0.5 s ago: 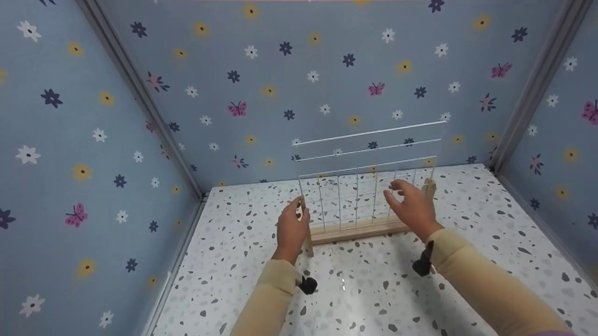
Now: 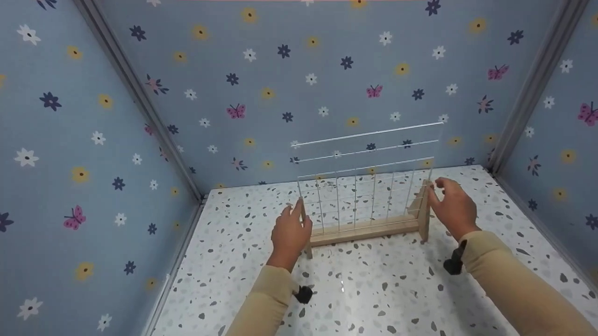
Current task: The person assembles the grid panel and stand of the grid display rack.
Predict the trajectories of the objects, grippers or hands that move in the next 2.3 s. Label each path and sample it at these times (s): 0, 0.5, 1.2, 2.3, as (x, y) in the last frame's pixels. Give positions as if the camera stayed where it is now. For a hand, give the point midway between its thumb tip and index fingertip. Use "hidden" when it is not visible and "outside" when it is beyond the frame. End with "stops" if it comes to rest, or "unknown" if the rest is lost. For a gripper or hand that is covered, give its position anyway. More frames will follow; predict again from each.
left hand: (298, 203) (298, 201) (298, 193) (309, 192)
right hand: (424, 181) (419, 182) (411, 185) (400, 185)

